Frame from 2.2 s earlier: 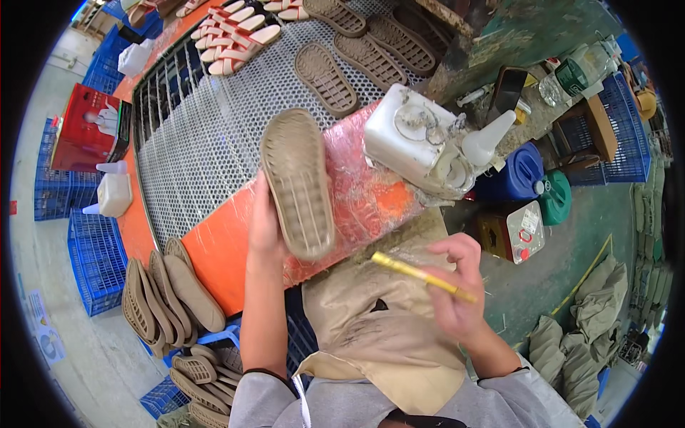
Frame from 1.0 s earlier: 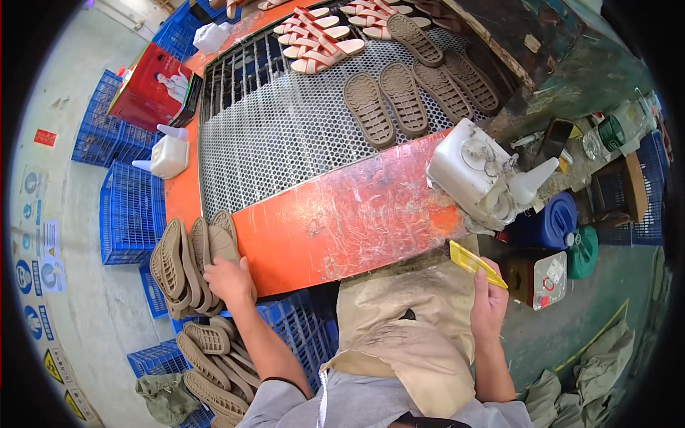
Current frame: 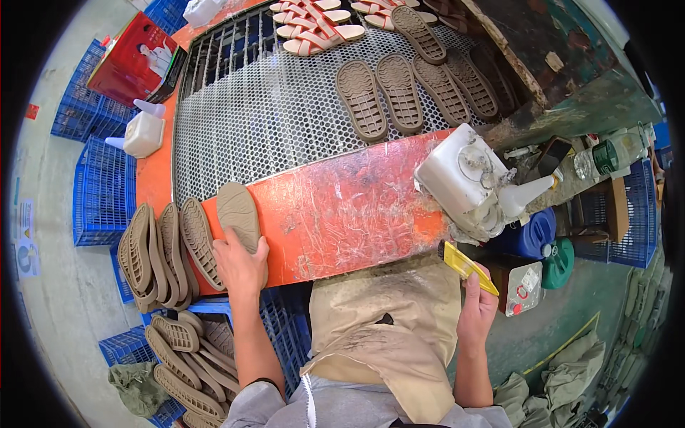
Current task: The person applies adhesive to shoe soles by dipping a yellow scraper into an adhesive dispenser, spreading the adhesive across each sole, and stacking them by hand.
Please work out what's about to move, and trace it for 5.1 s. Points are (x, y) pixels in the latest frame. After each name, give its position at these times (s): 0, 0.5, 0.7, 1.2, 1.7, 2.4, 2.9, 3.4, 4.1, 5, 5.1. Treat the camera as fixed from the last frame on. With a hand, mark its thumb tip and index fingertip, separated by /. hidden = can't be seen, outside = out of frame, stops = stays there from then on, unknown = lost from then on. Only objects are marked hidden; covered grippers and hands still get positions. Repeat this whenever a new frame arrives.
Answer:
yellow scraper brush: (469, 269) (470, 263) (474, 265) (465, 261) (470, 269) (504, 286) (503, 284) (408, 292) (457, 267) (458, 284) (460, 281)
brown shoe sole: (361, 100) (357, 97) (364, 96) (297, 147) (317, 207) (390, 330) (361, 257) (388, 255) (391, 261) (346, 104) (358, 84)
left hand: (259, 237)/(231, 229) (387, 137)/(347, 125) (392, 133)/(358, 127) (302, 196)/(271, 153) (292, 289)/(268, 231) (331, 355)/(362, 353) (311, 330)/(301, 286) (331, 324)/(330, 281) (332, 324)/(330, 274) (354, 143)/(320, 109) (377, 115)/(345, 94)
right hand: (471, 278)/(463, 272) (471, 273)/(463, 264) (473, 274)/(465, 266) (465, 271)/(454, 268) (469, 280)/(457, 275) (504, 296)/(494, 283) (500, 293)/(487, 292) (410, 298)/(424, 302) (453, 273)/(460, 284) (462, 282)/(464, 295) (463, 282)/(466, 294)

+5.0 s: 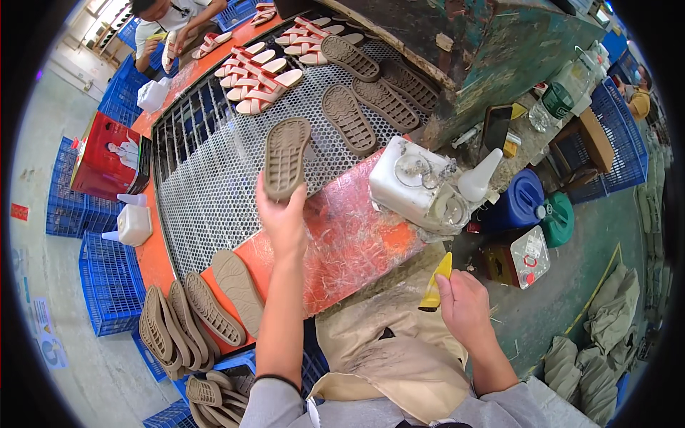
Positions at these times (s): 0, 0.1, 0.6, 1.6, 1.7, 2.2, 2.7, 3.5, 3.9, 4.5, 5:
yellow scraper brush: (437, 282) (438, 280) (463, 274) (484, 226) (481, 222) (493, 223) (376, 277) (381, 341) (380, 364) (450, 324) (475, 217)
brown shoe sole: (286, 158) (294, 134) (325, 129) stops
brown shoe sole: (239, 292) (239, 292) (239, 292) (293, 283) (300, 287) (301, 282) (335, 274) (350, 275) (367, 332) (381, 327) (328, 269)
left hand: (303, 190)/(268, 169) (319, 156)/(288, 146) (326, 187)/(296, 175) (317, 292)/(303, 274) (318, 299)/(302, 280) (324, 301)/(295, 278) (298, 288)/(321, 251) (317, 281)/(336, 246) (364, 302)/(374, 270) (340, 295)/(375, 301) (292, 265)/(319, 244)
right hand: (439, 280)/(446, 290) (441, 279)/(448, 289) (466, 278)/(464, 282) (486, 230)/(478, 239) (481, 227)/(477, 235) (495, 228)/(486, 245) (389, 276)/(372, 271) (387, 341)/(378, 338) (388, 365)/(380, 363) (454, 318)/(453, 315) (480, 220)/(480, 221)

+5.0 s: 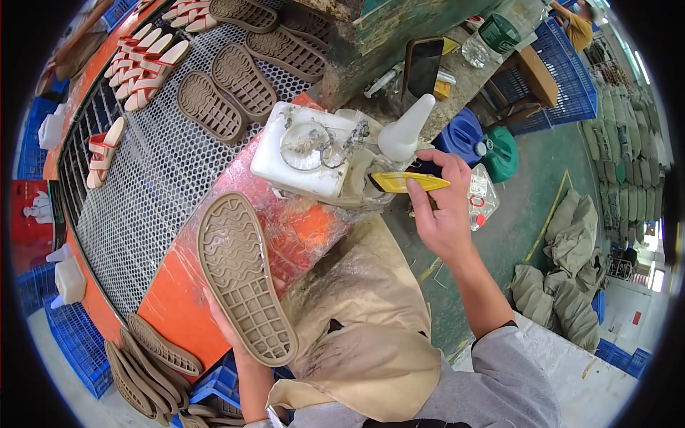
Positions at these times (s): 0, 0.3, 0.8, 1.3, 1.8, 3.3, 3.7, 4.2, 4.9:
yellow scraper brush: (410, 183) (435, 195) (303, 283) (332, 342) (324, 398) (385, 275) (367, 238) (382, 281) (363, 282)
brown shoe sole: (246, 279) (250, 274) (282, 288) (259, 289) (304, 338) (191, 136) (198, 130) stops
left hand: (206, 290)/(228, 254) (211, 288)/(235, 255) (238, 304)/(263, 266) (226, 310)/(251, 267) (250, 330)/(282, 287) (168, 145)/(172, 143) (280, 362)/(176, 290) outside/(228, 416) outside
right hand: (417, 187)/(416, 187) (438, 199)/(430, 200) (311, 288)/(301, 289) (339, 344)/(324, 342) (329, 399)/(321, 392) (385, 287)/(373, 279) (385, 277)/(377, 267) (377, 297)/(366, 279) (374, 301)/(367, 267)

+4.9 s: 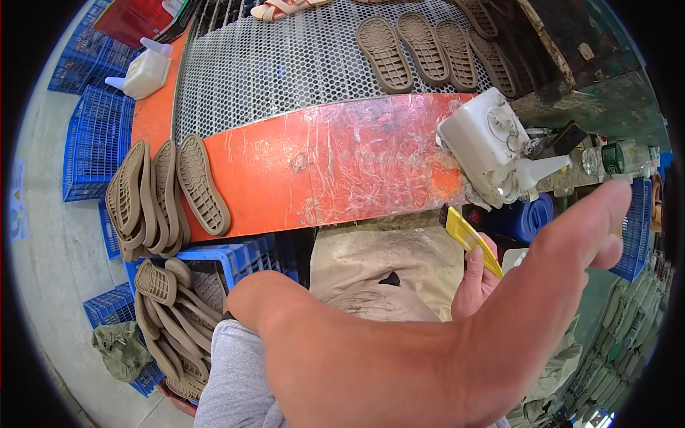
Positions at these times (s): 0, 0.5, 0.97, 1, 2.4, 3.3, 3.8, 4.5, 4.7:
yellow scraper brush: (471, 241) (478, 241) (527, 222) (530, 222) (474, 238) (414, 260) (421, 299) (499, 281) (538, 218)
brown shoe sole: (203, 185) (196, 169) (252, 157) (258, 158) (356, 175) (394, 189) (416, 237) (424, 257) (383, 190)
left hand: (402, 410)/(427, 281) (225, 167)/(213, 166) (250, 153)/(241, 142) (253, 152)/(244, 140) (363, 206)/(342, 154) (359, 201)/(368, 166) (370, 230)/(392, 187) (411, 289)/(438, 216) (336, 173)/(371, 152)
right hand: (475, 258)/(476, 234) (477, 249)/(470, 241) (528, 231)/(523, 224) (529, 229)/(525, 223) (485, 242)/(477, 225) (418, 264)/(409, 255) (429, 303)/(419, 296) (506, 279)/(497, 275) (531, 229)/(527, 226)

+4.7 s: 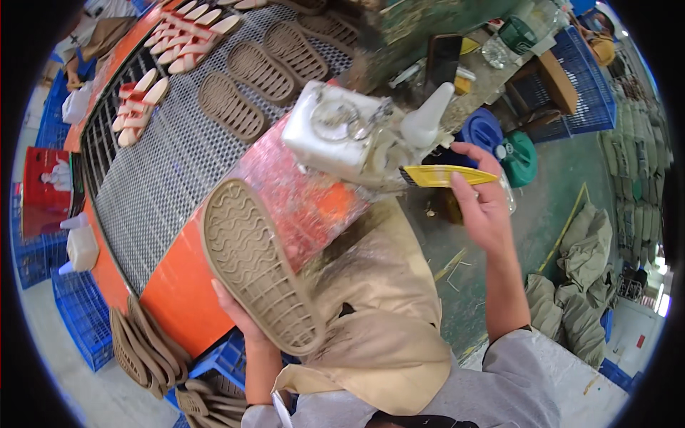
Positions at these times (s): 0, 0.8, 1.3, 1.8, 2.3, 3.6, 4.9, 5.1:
yellow scraper brush: (448, 175) (377, 254) (328, 288) (345, 345) (319, 362) (396, 234) (389, 242) (440, 190)
brown shoe sole: (261, 267) (281, 260) (291, 263) (281, 271) (321, 332) (197, 41) (204, 37) (204, 37)
brown shoe sole: (127, 349) (127, 349) (127, 349) (127, 349) (127, 349) (127, 349) (105, 335) (106, 334)
left hand: (220, 278)/(239, 235) (230, 265)/(264, 222) (241, 269)/(277, 227) (241, 277)/(265, 227) (322, 287)/(351, 268) (171, 48)/(192, 38) (119, 331)/(115, 342) (108, 341)/(100, 321)
right hand: (446, 194)/(440, 192) (392, 250)/(374, 250) (335, 290)/(324, 287) (352, 345)/(341, 346) (329, 364)/(318, 354) (394, 248)/(385, 238) (396, 251)/(389, 239) (442, 197)/(440, 185)

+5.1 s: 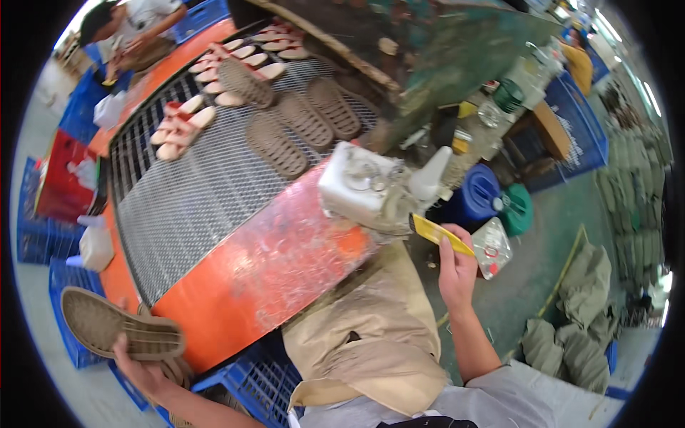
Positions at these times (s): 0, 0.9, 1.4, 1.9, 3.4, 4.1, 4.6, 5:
yellow scraper brush: (442, 235) (438, 216) (356, 294) (343, 305) (417, 314) (431, 213) (366, 281) (356, 300)
brown shoe sole: (120, 325) (258, 291) (302, 279) (308, 282) (348, 328) (298, 272) (322, 278) (324, 279)
left hand: (120, 333)/(112, 314) (280, 319)/(246, 293) (349, 295)/(308, 256) (280, 296)/(311, 268) (252, 298)/(276, 273) (255, 273)/(285, 251) (276, 280)/(309, 256) (279, 284)/(310, 260)
right hand: (444, 241)/(442, 232) (440, 220)/(437, 225) (372, 290)/(356, 286) (350, 306)/(337, 306) (420, 310)/(413, 307) (436, 216)/(436, 224) (379, 280)/(369, 286) (360, 302)/(351, 300)

